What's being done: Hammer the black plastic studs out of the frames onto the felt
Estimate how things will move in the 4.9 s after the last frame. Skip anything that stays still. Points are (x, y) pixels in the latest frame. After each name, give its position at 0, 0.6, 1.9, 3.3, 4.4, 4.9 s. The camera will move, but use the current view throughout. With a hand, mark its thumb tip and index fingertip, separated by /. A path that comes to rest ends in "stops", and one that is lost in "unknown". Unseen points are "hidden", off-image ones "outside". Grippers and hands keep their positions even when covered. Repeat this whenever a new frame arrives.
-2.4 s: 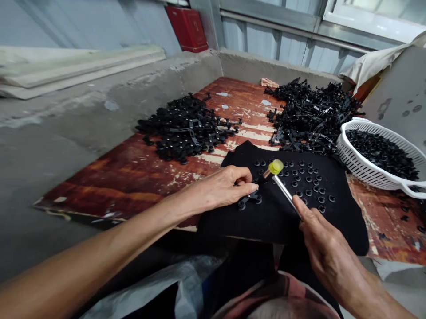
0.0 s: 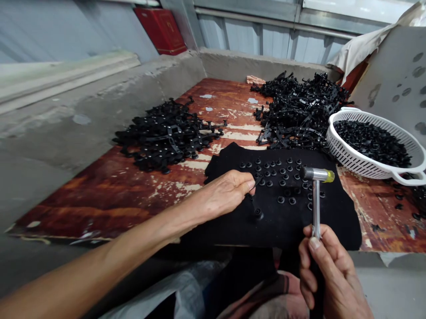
small mallet with yellow and black head: (317, 229) (314, 229) (312, 227) (281, 190) (358, 217) (355, 217)
left hand: (254, 183)/(249, 198) (255, 185)/(249, 200) (252, 184)/(247, 200) (252, 186)/(243, 200) (203, 84)/(194, 85) (270, 140)/(270, 134)
right hand: (310, 234)/(303, 235) (308, 233)/(300, 235) (306, 232)/(299, 234) (310, 233)/(287, 193) (355, 218)/(342, 212) unknown

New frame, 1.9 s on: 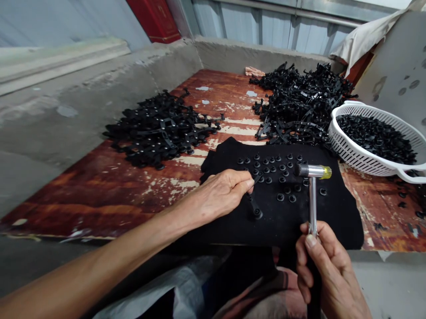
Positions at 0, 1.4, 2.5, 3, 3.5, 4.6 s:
small mallet with yellow and black head: (313, 226) (281, 187) (362, 216) (358, 216) (355, 216) (320, 211)
black plastic linkage frame: hidden hidden hidden hidden (240, 119) (272, 218)
black plastic linkage frame: hidden hidden hidden hidden (250, 120) (266, 189)
left hand: (250, 181)/(245, 197) (250, 183)/(241, 197) (196, 72)/(187, 74) (270, 135)/(270, 129) (235, 129)/(233, 126) (267, 232)/(273, 235)
right hand: (307, 232)/(299, 233) (311, 233)/(287, 190) (358, 217)/(344, 210) unknown

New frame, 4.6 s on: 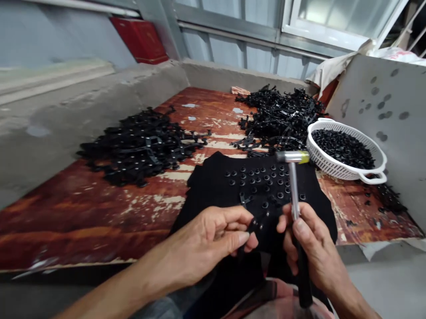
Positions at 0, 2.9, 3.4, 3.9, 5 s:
small mallet with yellow and black head: (296, 213) hidden hidden (293, 216) (252, 167)
black plastic linkage frame: (256, 223) (211, 174) stops
black plastic linkage frame: (252, 198) (234, 216) stops
left hand: (251, 236)/(257, 239) (216, 175)/(203, 175) (216, 174)/(206, 175) (215, 174)/(204, 174) (217, 175)/(202, 170)

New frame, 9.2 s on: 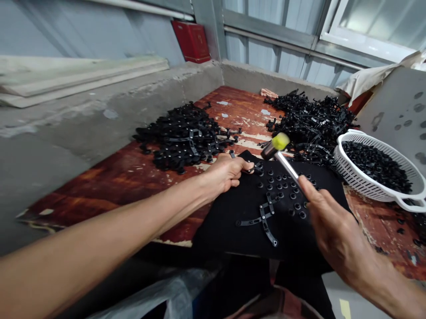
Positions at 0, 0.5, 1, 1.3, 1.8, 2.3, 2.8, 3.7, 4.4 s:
small mallet with yellow and black head: (296, 179) (322, 193) (299, 177) (291, 182) (291, 198) (331, 217) (322, 218) (304, 212) (290, 193)
black plastic linkage frame: (252, 167) (252, 167) (266, 185) (270, 190) (262, 201) (237, 185) (241, 179) (244, 179) (245, 180)
left hand: (255, 168)/(239, 162) (250, 169)/(243, 167) (257, 187)/(254, 188) (263, 182)/(251, 180) (260, 183)/(253, 183) (246, 187)/(239, 189) (239, 181)/(230, 192) (241, 182)/(235, 192) (240, 186)/(236, 193)
right hand: (315, 215)/(298, 180) (314, 201)/(309, 199) (289, 184)/(290, 184) (281, 192)/(285, 190) (282, 211)/(281, 209) (318, 226)/(315, 232) (310, 228)/(308, 230) (310, 229)/(302, 199) (310, 230)/(289, 191)

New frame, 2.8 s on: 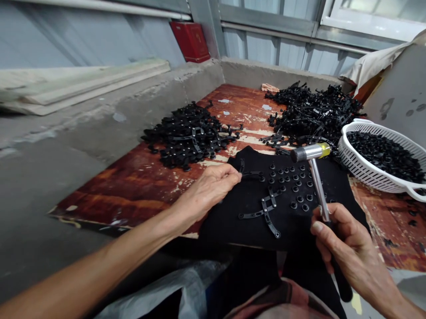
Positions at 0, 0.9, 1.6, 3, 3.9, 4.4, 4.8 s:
small mallet with yellow and black head: (325, 210) (307, 205) (291, 186) (332, 207) (323, 204) (301, 175) (317, 167)
black plastic linkage frame: (243, 174) (245, 173) (247, 175) (259, 165) (261, 167) stops
left hand: (240, 175)/(233, 186) (243, 176)/(237, 186) (242, 180)/(238, 188) (253, 156)/(251, 166) (255, 157)/(250, 167) stops
right hand: (312, 220)/(311, 223) (313, 221)/(304, 192) (312, 222)/(289, 184) (336, 220)/(330, 195) (329, 220)/(321, 193) (319, 200)/(303, 173) (324, 201)/(308, 166)

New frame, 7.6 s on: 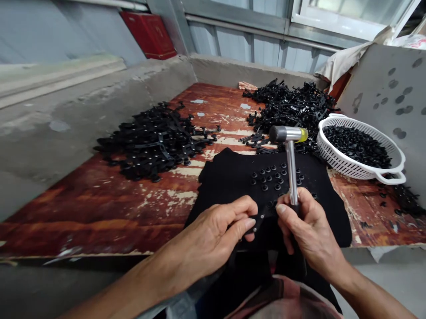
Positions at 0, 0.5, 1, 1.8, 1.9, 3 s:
small mallet with yellow and black head: (294, 193) (281, 197) (294, 192) (308, 223) (308, 223) (296, 207)
black plastic linkage frame: (260, 222) (254, 224) (237, 187) (239, 182) stops
left hand: (255, 219)/(254, 229) (247, 218)/(254, 225) (239, 183)/(235, 195) (238, 176)/(235, 186) stops
right hand: (277, 203)/(283, 207) (262, 202)/(272, 213) (276, 191)/(278, 204) (304, 229)/(292, 236) (303, 228)/(292, 235) (301, 227)/(292, 193)

